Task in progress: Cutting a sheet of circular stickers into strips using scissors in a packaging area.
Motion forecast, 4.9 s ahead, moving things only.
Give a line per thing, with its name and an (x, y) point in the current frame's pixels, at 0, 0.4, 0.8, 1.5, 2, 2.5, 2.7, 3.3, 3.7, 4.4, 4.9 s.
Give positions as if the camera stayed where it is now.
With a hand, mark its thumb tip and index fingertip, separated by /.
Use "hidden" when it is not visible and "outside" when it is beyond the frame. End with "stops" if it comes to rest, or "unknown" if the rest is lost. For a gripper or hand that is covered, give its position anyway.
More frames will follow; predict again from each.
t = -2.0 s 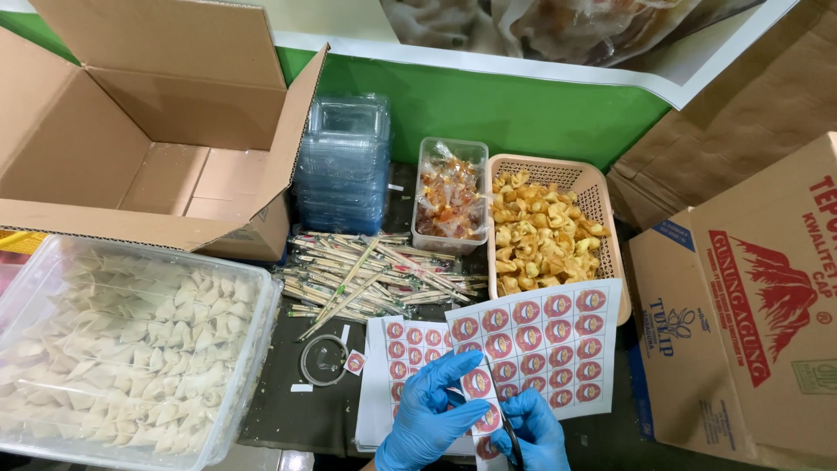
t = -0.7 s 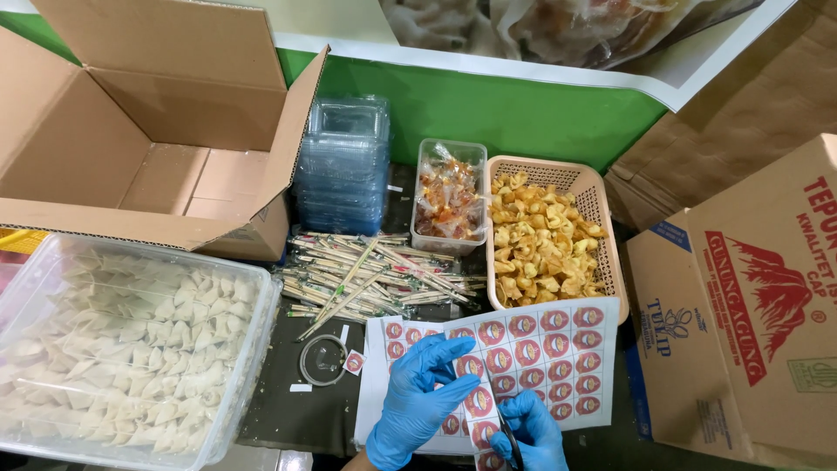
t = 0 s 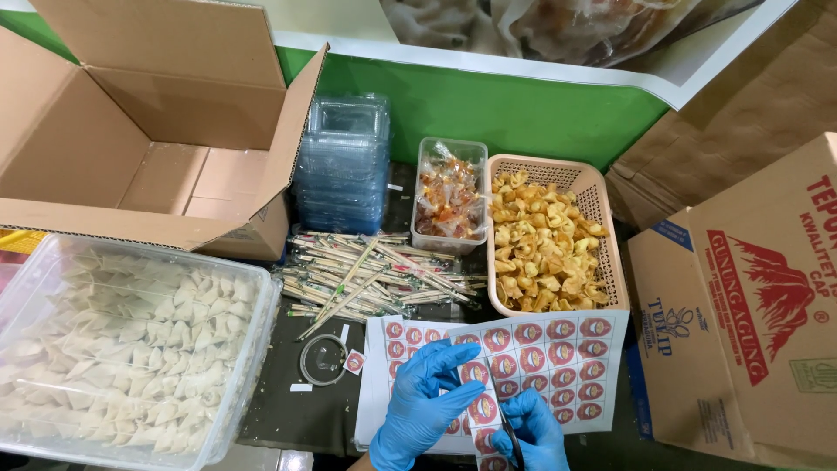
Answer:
black-handled scissors: (507, 429) (509, 429) (511, 430) (509, 429) (508, 427) (506, 428) (509, 429) (507, 426) (510, 422) (503, 391) (499, 371)
sheet of round red stickers: (547, 366) (550, 370) (551, 376) (553, 377) (507, 338) (497, 337) (498, 335) (497, 336) (497, 336) (489, 317) (485, 304)
strip of round red stickers: (483, 409) (486, 413) (485, 419) (486, 423) (485, 426) (484, 426) (486, 427) (485, 429) (487, 427) (482, 397) (478, 385)
left hand: (481, 382)/(477, 345) (483, 385)/(479, 349) (485, 391)/(481, 353) (487, 392)/(482, 347) (483, 384)/(477, 344) (482, 385)/(476, 345) (485, 389)/(478, 348) (485, 392)/(479, 351) (490, 395)/(482, 354) (481, 375)/(455, 315) (478, 376)/(457, 326)
right hand: (489, 430)/(505, 418) (495, 423)/(508, 417) (493, 425)/(508, 418) (492, 425)/(508, 417) (493, 427)/(509, 419) (491, 427)/(507, 420) (492, 426)/(507, 418) (489, 424)/(506, 415) (496, 415)/(508, 413) (490, 384)/(501, 380) (487, 366)/(498, 362)

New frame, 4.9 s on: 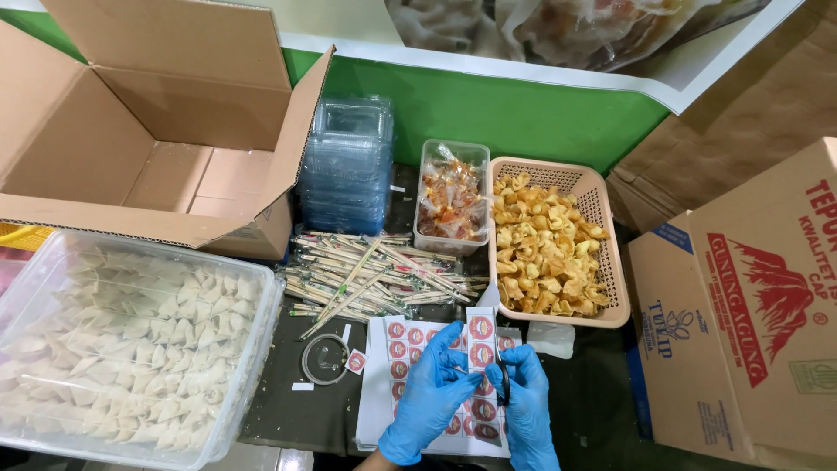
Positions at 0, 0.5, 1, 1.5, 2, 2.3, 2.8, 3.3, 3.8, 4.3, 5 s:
black-handled scissors: (501, 369) (497, 366) (517, 364) (514, 383) (507, 379) (515, 376) (569, 376) (567, 371) (554, 374) (562, 378) (558, 390)
sheet of round red stickers: (489, 301) (485, 304) (468, 376) (468, 376) (468, 376) (480, 383) (526, 353) (529, 366) (515, 367) (520, 352) (499, 309)
strip of round red stickers: (483, 379) (468, 381) (403, 357) (428, 363) (438, 344) (407, 336) stops
left hand: (481, 373)/(459, 325) (472, 372)/(454, 325) (392, 351)/(371, 315) (400, 366)/(379, 326) (419, 391)/(409, 348) (417, 387)/(407, 346) (449, 370)/(416, 318) (466, 367)/(460, 337) (457, 376)/(462, 348) (456, 376)/(461, 334) (447, 351)/(439, 309)
right hand: (490, 364)/(500, 360) (487, 363)/(498, 360) (511, 372)/(513, 356) (500, 384)/(520, 366) (496, 391)/(517, 366) (515, 390)/(519, 369) (547, 377)/(564, 353) (545, 372)/(559, 350) (536, 371)/(545, 356) (544, 375)/(560, 354) (543, 391)/(544, 366)

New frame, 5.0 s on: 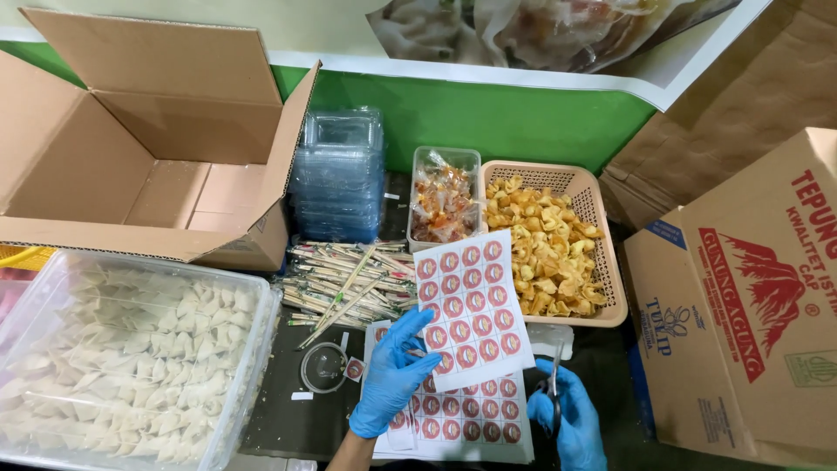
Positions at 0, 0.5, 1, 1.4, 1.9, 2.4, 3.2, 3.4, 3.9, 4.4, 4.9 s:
black-handled scissors: (552, 390) (490, 424) (489, 420) (491, 418) (491, 416) (493, 416) stops
sheet of round red stickers: (472, 310) (455, 287) (465, 290) (465, 289) (461, 287) (467, 292) (474, 296) (476, 299) stops
left hand: (438, 355)/(429, 313) (435, 354)/(413, 303) (442, 363)/(424, 308) (444, 364)/(424, 310) (443, 363)/(422, 309) (448, 366)/(430, 311) (450, 369)/(432, 314) (454, 374)/(438, 316) (459, 378)/(442, 320) (461, 381)/(443, 323) (463, 384)/(444, 326)
right hand: (537, 392)/(538, 367) (477, 427)/(479, 414) (478, 424)/(482, 408) (481, 425)/(486, 412) (483, 422)/(511, 420) (483, 420)/(513, 421) (484, 421)/(516, 422) (485, 420)/(515, 422) (486, 422)/(516, 424) stops

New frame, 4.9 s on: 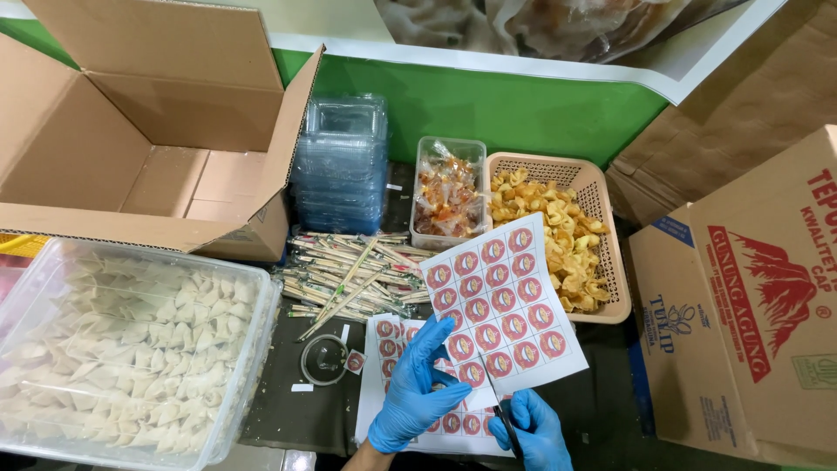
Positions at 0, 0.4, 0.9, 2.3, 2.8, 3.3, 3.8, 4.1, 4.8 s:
sheet of round red stickers: (501, 306) (507, 308) (512, 310) (521, 318) (524, 324) (525, 324) (535, 333) (535, 333) (532, 344)
strip of round red stickers: (460, 347) (464, 348) (466, 351) (473, 345) (477, 353) (478, 353) (486, 360) stops
left hand: (468, 382)/(450, 323) (473, 389)/(456, 327) (476, 391)/(458, 329) (481, 401)/(468, 338) (484, 406)/(471, 342) (488, 409)/(476, 343) (491, 414)/(481, 347) (492, 416)/(481, 348) (483, 364)/(477, 326)
right hand: (492, 419)/(524, 422) (495, 415)/(510, 405) (497, 413)/(507, 395) (502, 403)/(509, 392) (505, 404)/(518, 384) (509, 401)/(521, 382) (513, 405)/(530, 380) (513, 404)/(534, 379) (512, 409)/(537, 379)

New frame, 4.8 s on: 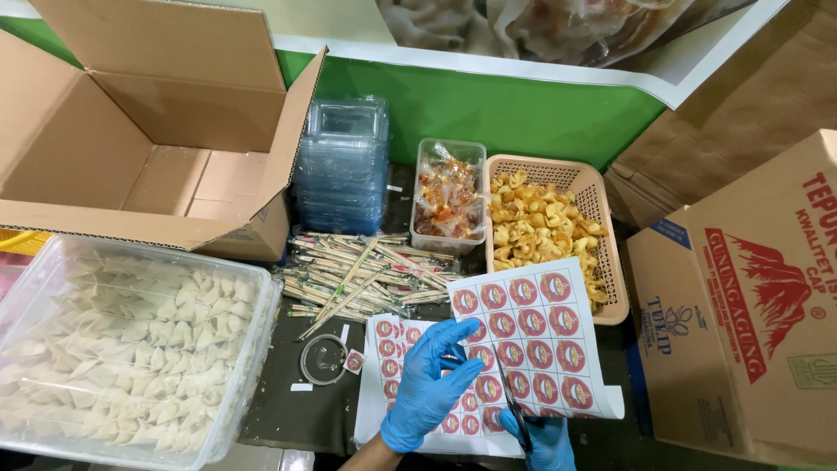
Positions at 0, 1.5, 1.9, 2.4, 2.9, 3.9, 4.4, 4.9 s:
sheet of round red stickers: (531, 343) (544, 353) (547, 357) (550, 362) stops
strip of round red stickers: (481, 360) (492, 371) (494, 375) (495, 380) (495, 379) (499, 389) stops
left hand: (483, 362)/(477, 324) (494, 375)/(489, 336) (496, 380)/(490, 340) (497, 385)/(492, 344) (498, 386)/(493, 344) (491, 360)/(485, 324) stops
right hand: (510, 409)/(535, 379) (519, 413)/(523, 383) (515, 414)/(535, 382) (541, 417)/(539, 388) (527, 410)/(537, 386) (518, 411)/(529, 396) (515, 413)/(521, 406) (515, 413)/(525, 400)

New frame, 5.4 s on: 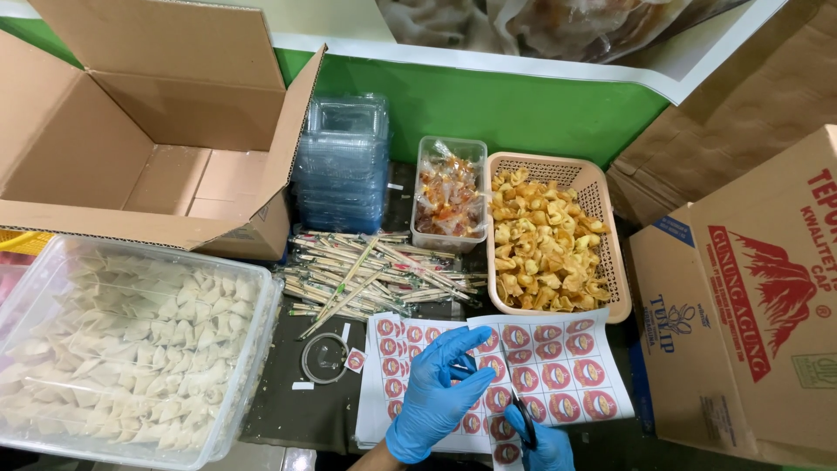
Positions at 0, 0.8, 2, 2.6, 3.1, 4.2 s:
black-handled scissors: (521, 407) (520, 407) (521, 399) (494, 378) (486, 391) (473, 402)
sheet of round red stickers: (555, 368) (557, 372) (558, 372) (530, 355) (509, 337) (501, 361)
strip of round red stickers: (497, 396) (498, 401) (498, 412) (480, 396) (447, 390) (431, 413)
left hand: (494, 369)/(487, 331) (497, 376)/(490, 337) (498, 385)/(495, 346) (477, 370)/(474, 340) (441, 363)/(437, 335) (451, 361)/(461, 376)
right hand: (512, 405)/(528, 381) (514, 404)/(524, 395) (516, 399)/(520, 388) (488, 370)/(499, 350) (477, 367)/(487, 379) (471, 398)/(477, 377)

